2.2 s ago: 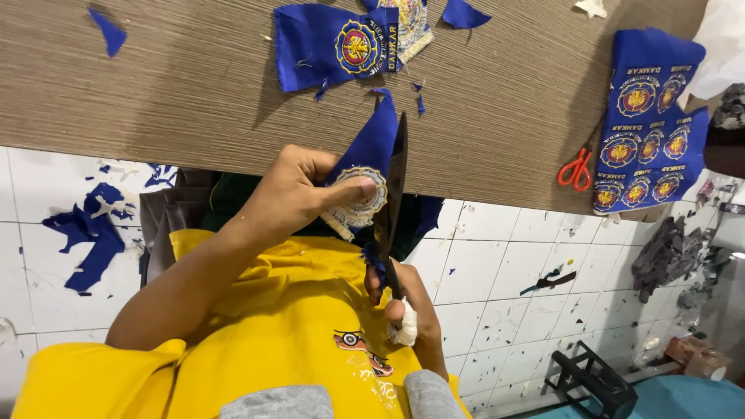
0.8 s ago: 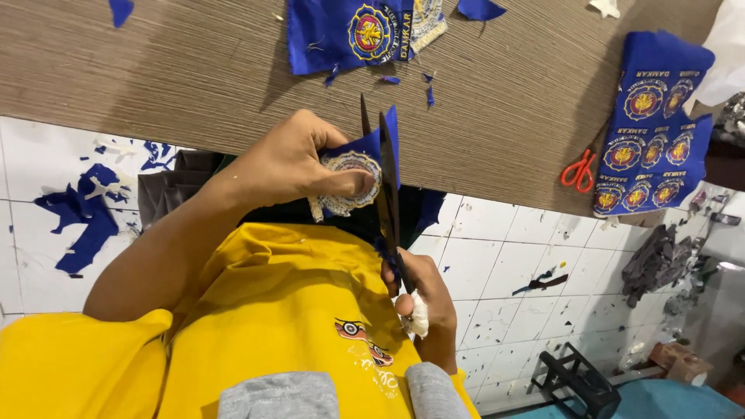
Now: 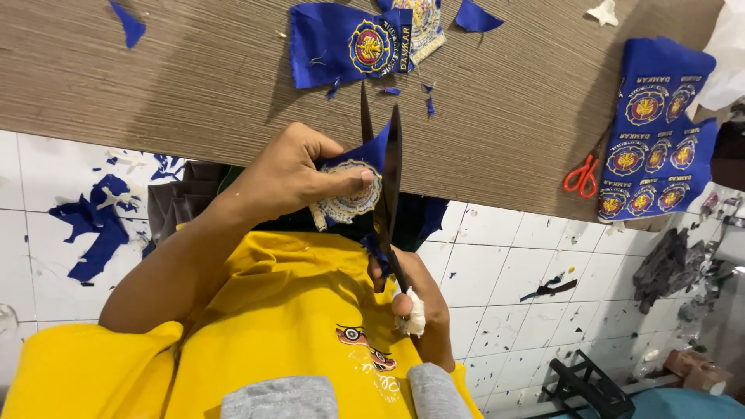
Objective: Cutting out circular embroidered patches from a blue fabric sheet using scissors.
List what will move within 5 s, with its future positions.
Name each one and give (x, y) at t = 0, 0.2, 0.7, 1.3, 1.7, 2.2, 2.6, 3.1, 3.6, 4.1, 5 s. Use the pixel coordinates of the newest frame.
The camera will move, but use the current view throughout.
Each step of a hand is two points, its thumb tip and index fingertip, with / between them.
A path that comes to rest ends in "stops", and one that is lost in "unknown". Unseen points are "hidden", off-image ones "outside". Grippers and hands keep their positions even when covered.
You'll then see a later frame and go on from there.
large black scissors: (384, 212) (384, 210) (387, 203) (396, 194) (385, 199) (381, 209) (385, 211) stops
round embroidered patch with blue fabric edge: (352, 183) (351, 182) (361, 177) (361, 133) (346, 138) (340, 142) (343, 147) (343, 146) (350, 151) (354, 152) (346, 141)
left hand: (370, 176)/(345, 198) (371, 176)/(348, 195) (377, 173)/(373, 181) (368, 144)/(357, 132) (366, 149)/(339, 123) (357, 164)/(343, 134) (362, 171)/(348, 148) (362, 170)/(350, 148) (372, 161)/(358, 153) (374, 160)/(362, 148) (367, 158)/(359, 146)
right hand: (410, 318)/(373, 278) (408, 315)/(373, 277) (391, 303)/(371, 270) (396, 293)/(376, 266) (392, 298)/(368, 273) (400, 314)/(370, 281) (407, 308)/(378, 283) (402, 311)/(379, 283) (396, 307)/(371, 275) stops

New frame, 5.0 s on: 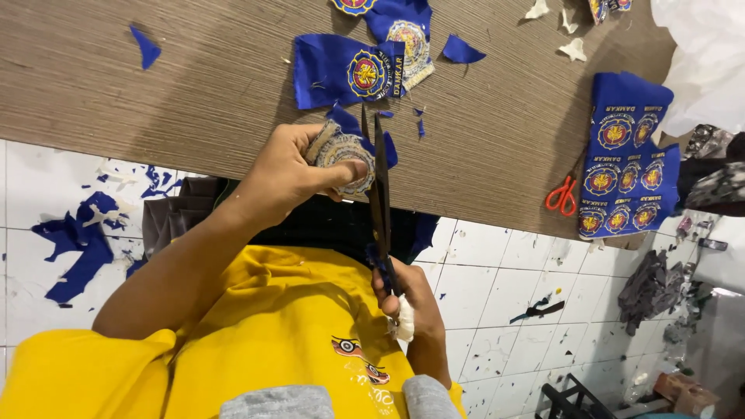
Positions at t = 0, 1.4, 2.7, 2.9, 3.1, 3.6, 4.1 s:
large black scissors: (381, 219) (381, 220) (384, 213) (385, 211) (385, 210) (385, 195) (382, 210)
round embroidered patch with blue fabric edge: (345, 157) (344, 164) (354, 174) (359, 176) (359, 175) (359, 166) (320, 129)
left hand: (364, 173)/(356, 162) (361, 184)/(353, 174) (374, 183)/(367, 179) (378, 182)/(370, 180) (379, 182)/(371, 178) (380, 186)/(372, 166) (348, 146)/(327, 112)
right hand: (388, 313)/(375, 290) (388, 317)/(374, 290) (387, 310)/(363, 278) (388, 314)/(363, 277) (389, 311)/(365, 277) (378, 294)/(368, 273) (388, 298)/(367, 276)

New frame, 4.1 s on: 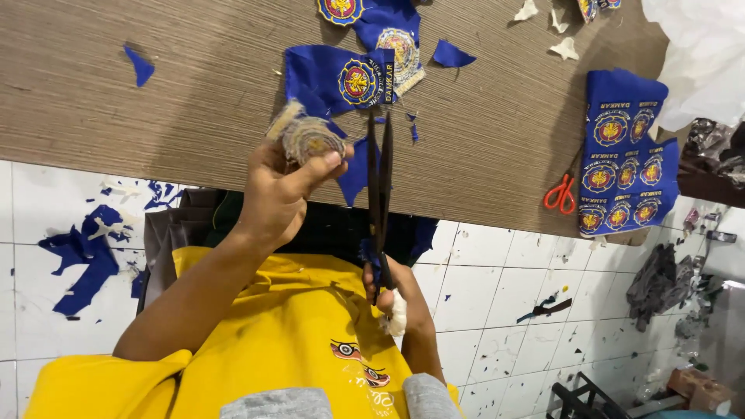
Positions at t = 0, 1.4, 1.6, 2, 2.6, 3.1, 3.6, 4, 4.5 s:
round embroidered patch with blue fabric edge: (312, 140) (348, 154) (347, 152) (348, 152) (342, 167) stops
left hand: (340, 155)/(318, 122) (352, 176)/(348, 168) (350, 175)/(345, 172) (349, 172)/(345, 161) (352, 186)/(352, 166) (360, 188)/(350, 181) (359, 184)/(346, 184) (357, 184)/(354, 182) (352, 187)/(336, 202)
right hand: (385, 303)/(366, 281) (394, 309)/(370, 292) (391, 309)/(369, 292) (383, 315)/(368, 292) (390, 308)/(367, 290) (390, 307)/(365, 291) (395, 309)/(372, 291) (394, 309)/(370, 291) (397, 320)/(374, 293)

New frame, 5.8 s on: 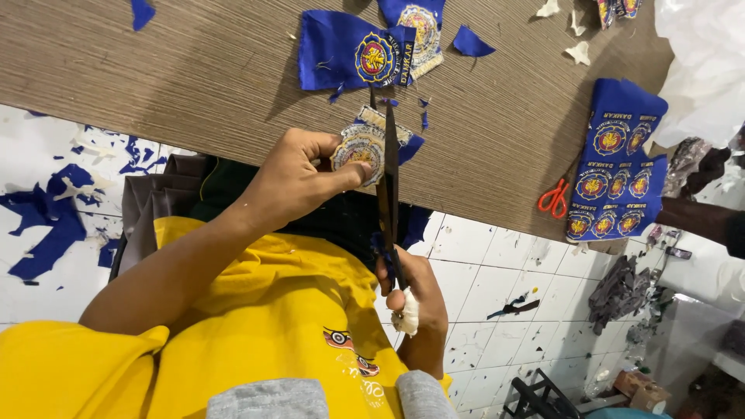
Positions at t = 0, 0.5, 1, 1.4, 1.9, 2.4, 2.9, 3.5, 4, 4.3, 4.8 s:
large black scissors: (389, 212) (391, 208) (391, 208) (390, 208) (390, 207) (385, 217) (381, 203) (388, 212) (380, 225) (381, 220) (380, 217)
round embroidered patch with blue fabric edge: (363, 149) (369, 161) (367, 161) (364, 159) (368, 166) (410, 187) (415, 177) (348, 167) (345, 158) stops
left hand: (368, 167)/(352, 180) (377, 167)/(364, 159) (376, 168)/(365, 158) (373, 165)/(352, 163) (377, 150)/(373, 135) (397, 191)/(357, 204) (390, 188)/(361, 202) (349, 161)/(360, 142) (361, 154)/(354, 121) (365, 156)/(341, 115) (364, 157)/(328, 127)
right hand: (400, 302)/(379, 280) (408, 302)/(373, 278) (406, 300)/(375, 278) (400, 298)/(376, 276) (403, 302)/(376, 279) (401, 301)/(368, 280) (384, 286)/(367, 276) (402, 291)/(365, 272) (403, 317)/(369, 297) (400, 315)/(369, 294) (393, 314)/(368, 294)

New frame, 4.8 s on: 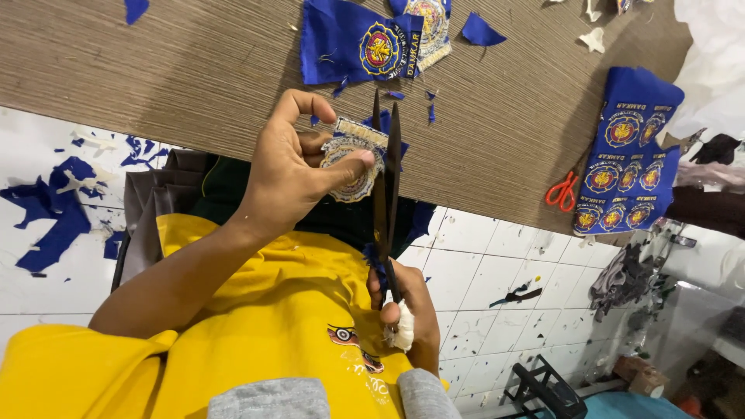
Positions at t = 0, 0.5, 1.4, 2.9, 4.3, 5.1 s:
round embroidered patch with blue fabric edge: (352, 161) (350, 162) (349, 162) (350, 169) (358, 187) (362, 194)
left hand: (371, 156)/(332, 125) (370, 155)/(326, 127) (371, 162)/(330, 119) (372, 172)/(336, 126) (373, 160)/(374, 150) (377, 163)/(375, 158)

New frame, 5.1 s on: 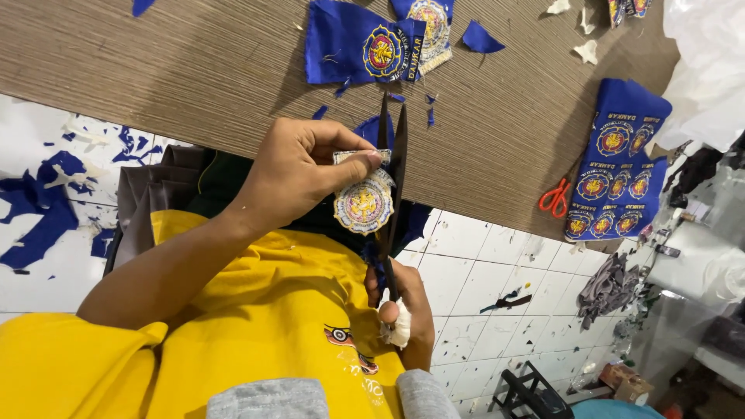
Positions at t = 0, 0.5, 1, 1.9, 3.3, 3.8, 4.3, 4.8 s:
large black scissors: (390, 216) (391, 219) (393, 216) (391, 217) (414, 216) (401, 225) (533, 163) (531, 162)
round embroidered patch with blue fabric edge: (363, 193) (365, 198) (369, 199) (366, 196) (366, 142) (357, 141) (376, 176) (373, 178)
left hand: (379, 163)/(377, 158) (382, 163)/(377, 165) (382, 167)/(380, 166) (379, 167)/(378, 164) (363, 145)/(361, 145) (368, 157)/(359, 147) (379, 191)/(386, 164) (392, 207)/(391, 154)
right hand: (399, 314)/(372, 292) (400, 317)/(371, 291) (400, 315)/(371, 291) (397, 308)/(373, 291) (391, 286)/(377, 273) (407, 315)/(382, 293) (409, 211)/(424, 219) (397, 211)/(416, 220)

